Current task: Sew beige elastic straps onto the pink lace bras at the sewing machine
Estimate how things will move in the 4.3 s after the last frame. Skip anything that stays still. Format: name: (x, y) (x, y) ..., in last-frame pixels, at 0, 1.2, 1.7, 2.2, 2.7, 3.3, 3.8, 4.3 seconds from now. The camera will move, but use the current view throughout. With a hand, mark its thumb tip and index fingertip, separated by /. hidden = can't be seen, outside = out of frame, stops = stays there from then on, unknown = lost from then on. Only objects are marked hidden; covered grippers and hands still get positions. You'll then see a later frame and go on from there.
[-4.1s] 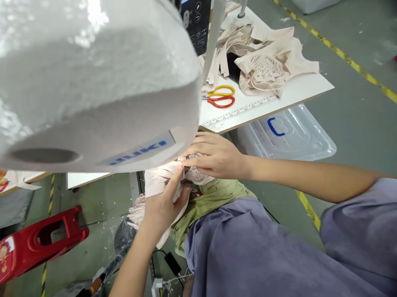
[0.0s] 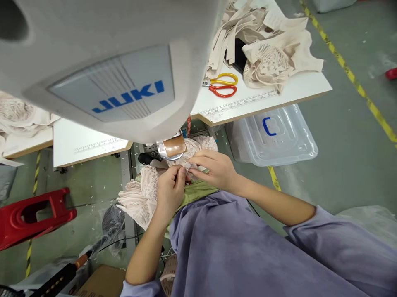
pink lace bra with strap: (177, 172) (170, 176) (169, 175) (164, 177) (164, 175) (172, 173) (183, 171) (174, 169)
red and yellow scissors: (219, 85) (226, 170) (207, 178) (207, 182) (202, 179) (221, 72) stops
left hand: (183, 168)/(187, 179) (172, 170)/(175, 178) (172, 176)/(175, 181) (169, 172)/(168, 185) (168, 172)/(170, 184) (174, 173)/(178, 183) (204, 196)/(198, 170) (218, 235)/(171, 170)
right hand: (192, 168)/(188, 164) (230, 175)/(222, 161) (211, 185)/(203, 175) (211, 192)/(201, 177) (203, 184)/(194, 175) (205, 145)/(201, 130) (217, 144)/(222, 149) (188, 147)/(193, 158)

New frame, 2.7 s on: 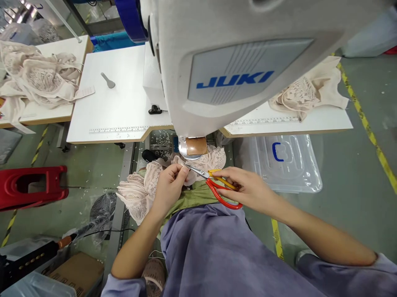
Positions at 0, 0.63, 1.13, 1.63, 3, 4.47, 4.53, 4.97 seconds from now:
pink lace bra with strap: (183, 169) (194, 168) (199, 171) (201, 164) (189, 156) (204, 149) stops
red and yellow scissors: (215, 182) (251, 86) stops
left hand: (188, 167)/(187, 179) (198, 168)/(198, 179) (221, 198)/(213, 173) (234, 236)/(197, 164) (200, 166)/(195, 142) (206, 167)/(189, 139) (206, 167)/(190, 139) (211, 168)/(197, 139)
right hand: (219, 187)/(211, 176) (231, 149)/(229, 133) (243, 150)/(244, 157) (222, 144)/(221, 157) unknown

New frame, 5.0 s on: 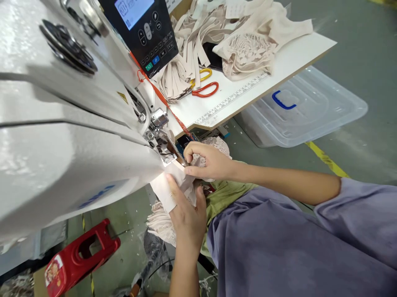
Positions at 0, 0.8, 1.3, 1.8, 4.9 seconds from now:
pink lace bra with strap: (177, 181) (207, 166) (207, 174) (209, 176) (175, 208)
pink lace bra: (254, 45) (254, 45) (254, 45) (254, 45) (246, 193)
left hand: (198, 189)/(168, 174) (219, 210)/(213, 190) (212, 201)/(219, 209) (211, 201)/(218, 206) unknown
right hand: (185, 170)/(191, 164) (224, 181)/(227, 185) (224, 192)/(229, 194) (218, 195)/(223, 196) (294, 227)/(287, 224)

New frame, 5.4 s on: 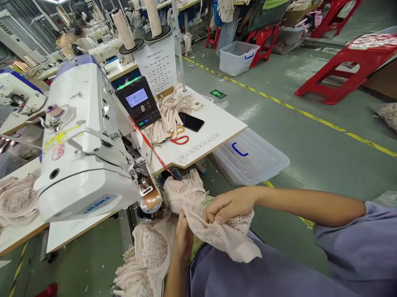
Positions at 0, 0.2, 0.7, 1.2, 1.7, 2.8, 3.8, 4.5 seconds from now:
pink lace bra: (214, 223) (199, 214) (191, 199) (174, 214) (164, 214) (153, 215) (154, 211) (159, 204)
beige elastic strap: hidden hidden (167, 117) (175, 168) (158, 189) hidden hidden hidden
right hand: (216, 226)/(222, 226) (209, 216)/(214, 218) (164, 121)/(167, 120) (174, 168)/(177, 169) (154, 190)/(160, 190) (145, 186)/(147, 183) stops

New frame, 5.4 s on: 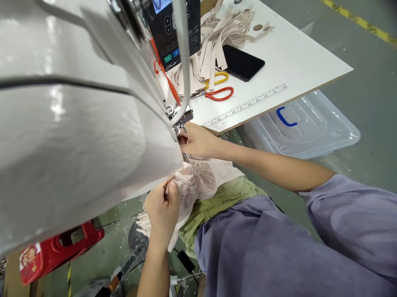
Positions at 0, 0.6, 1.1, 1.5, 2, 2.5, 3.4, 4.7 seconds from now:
pink lace bra: (197, 181) (202, 179) (208, 182) (214, 176) (196, 184) (197, 183) (241, 205) (212, 187)
left hand: (170, 183)/(171, 177) (201, 187)/(186, 170) (198, 186)/(188, 167) (200, 186)/(187, 167) (164, 180)/(168, 180) (168, 177)/(164, 180) (216, 199)/(218, 189) (174, 193)/(173, 196)

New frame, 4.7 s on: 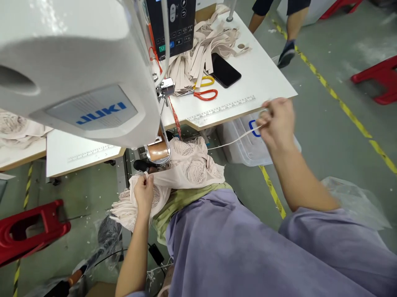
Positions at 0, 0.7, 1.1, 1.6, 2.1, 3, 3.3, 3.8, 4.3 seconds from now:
pink lace bra: (186, 172) (184, 181) (180, 185) (183, 171) (184, 172) (179, 182) (179, 182) (177, 182) (177, 170)
beige elastic strap: hidden (178, 175) (178, 176) (171, 175) (172, 178) (172, 171) (175, 171) (172, 171) (159, 151)
left hand: (152, 175)/(151, 178) (175, 177)/(176, 181) (167, 179)/(170, 173) (168, 183)/(173, 182) (172, 177)/(170, 179) (167, 179)/(170, 176) (167, 179)/(170, 178) (167, 176)/(170, 171) (155, 163)/(156, 161)

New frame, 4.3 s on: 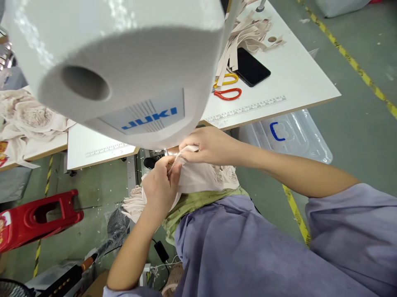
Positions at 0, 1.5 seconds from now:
pink lace bra: (202, 175) (199, 162)
left hand: (178, 166)/(178, 164) (171, 160)/(175, 152)
right hand: (187, 157)/(191, 162) (188, 141)/(179, 140)

